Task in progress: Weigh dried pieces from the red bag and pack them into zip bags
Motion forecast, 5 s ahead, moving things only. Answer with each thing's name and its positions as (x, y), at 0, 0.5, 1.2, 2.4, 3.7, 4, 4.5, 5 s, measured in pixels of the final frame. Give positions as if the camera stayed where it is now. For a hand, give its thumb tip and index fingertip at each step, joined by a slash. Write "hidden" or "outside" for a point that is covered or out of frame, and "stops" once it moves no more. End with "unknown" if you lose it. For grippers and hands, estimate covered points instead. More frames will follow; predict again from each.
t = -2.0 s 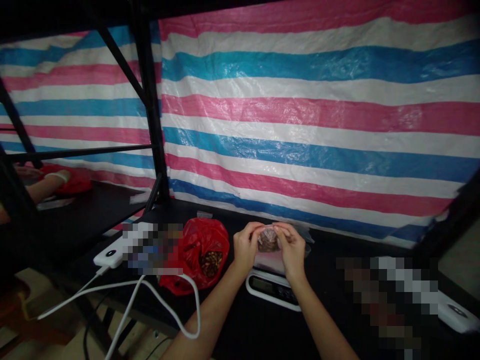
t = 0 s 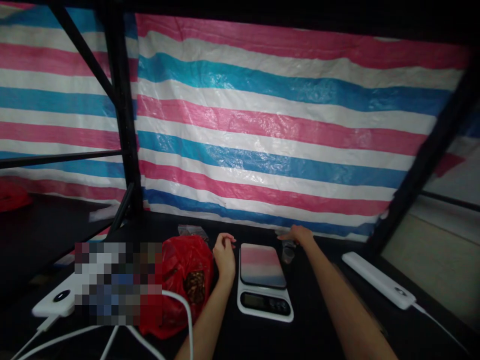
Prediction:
clear zip bag: (284, 234) (264, 230) (252, 237) (262, 247) (257, 250) (253, 249) (258, 256) (261, 256)
left hand: (228, 238)/(233, 238) (250, 238)/(247, 238) (251, 244)/(252, 245) (251, 244)/(254, 242) (253, 239)/(256, 238) (246, 235)/(244, 226) (264, 256)/(265, 231) (264, 259)/(267, 235)
right hand: (282, 238)/(289, 233) (275, 236)/(272, 230) (263, 249)/(264, 248) (275, 242)/(276, 240) (269, 244)/(271, 241) (267, 247)/(267, 246) (260, 254)/(257, 254) (260, 257)/(257, 254)

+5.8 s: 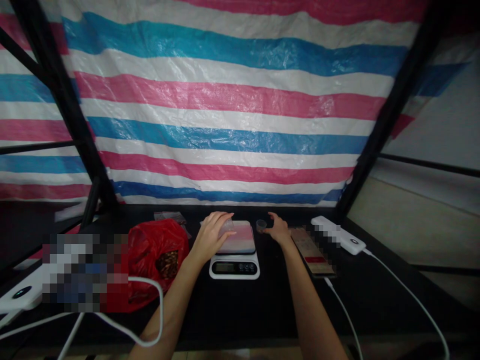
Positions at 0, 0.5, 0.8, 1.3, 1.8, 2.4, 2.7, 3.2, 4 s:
small clear plastic cup: (261, 226) (257, 218) (253, 219) (127, 281) (147, 258) hidden hidden hidden hidden
red plastic bag of dried pieces: (155, 259) (155, 259) (155, 259) (155, 259) (152, 265) (170, 259) (164, 264) (179, 259) (178, 257)
left hand: (234, 232)/(233, 214) (240, 239)/(236, 214) (234, 239)/(228, 212) (121, 297)/(103, 286) (124, 298)/(123, 283) (147, 292)/(146, 297) (152, 261)/(154, 245) (181, 229)/(184, 233) (168, 226)/(169, 222)
right hand: (263, 227)/(266, 212) (254, 222)/(256, 213) (253, 220)/(255, 211) (165, 279)/(160, 265) (181, 248)/(173, 245) (194, 238)/(192, 241) (197, 239)/(195, 242) (198, 237)/(198, 240) (197, 244)/(198, 245)

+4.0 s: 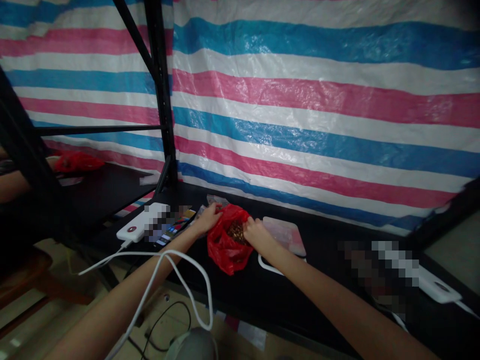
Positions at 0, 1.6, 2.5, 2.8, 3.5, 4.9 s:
clear zip bag: (280, 232) (280, 232) (285, 225) (275, 215) (279, 217) (280, 235)
small clear plastic cup: hidden (233, 227) (308, 219) (304, 216) (299, 213) (248, 212)
red plastic bag of dried pieces: (229, 239) hidden (216, 228) stops
right hand: (248, 232)/(247, 233) (231, 233)/(231, 221) (305, 223)/(305, 212) (302, 222)/(306, 210) (302, 219)/(293, 207) (249, 220)/(246, 209)

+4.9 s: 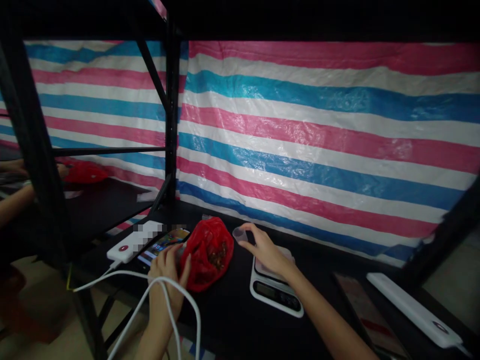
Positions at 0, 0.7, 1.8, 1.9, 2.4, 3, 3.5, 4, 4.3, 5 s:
clear zip bag: (271, 262) (271, 262) (271, 262) (271, 262) (271, 262) (271, 262) (271, 262) (271, 262) (271, 262) (282, 253)
small clear plastic cup: (240, 235) (228, 228) hidden hidden hidden (224, 264) (221, 259) (244, 243) (297, 240) (307, 248)
red plastic bag of dried pieces: (207, 253) (211, 245) (217, 251) (219, 250) (220, 254) (221, 248) (214, 247) (206, 247) (204, 245) (210, 247)
left hand: (192, 259)/(184, 248) (191, 256)/(192, 254) (200, 263)/(192, 268) (198, 265)/(194, 265) (194, 264)/(196, 265) (203, 251)/(204, 248) (193, 246)/(193, 246) (187, 249)/(174, 242) (233, 252)/(229, 240) (294, 264)/(292, 249)
right hand: (241, 244)/(238, 232) (228, 234)/(225, 222) (233, 258)/(224, 255) (233, 260)/(224, 256) (237, 271)/(233, 272) (225, 271)/(222, 260) (219, 270)/(220, 257) (242, 256)/(244, 241) (294, 246)/(297, 234) (306, 256)/(307, 241)

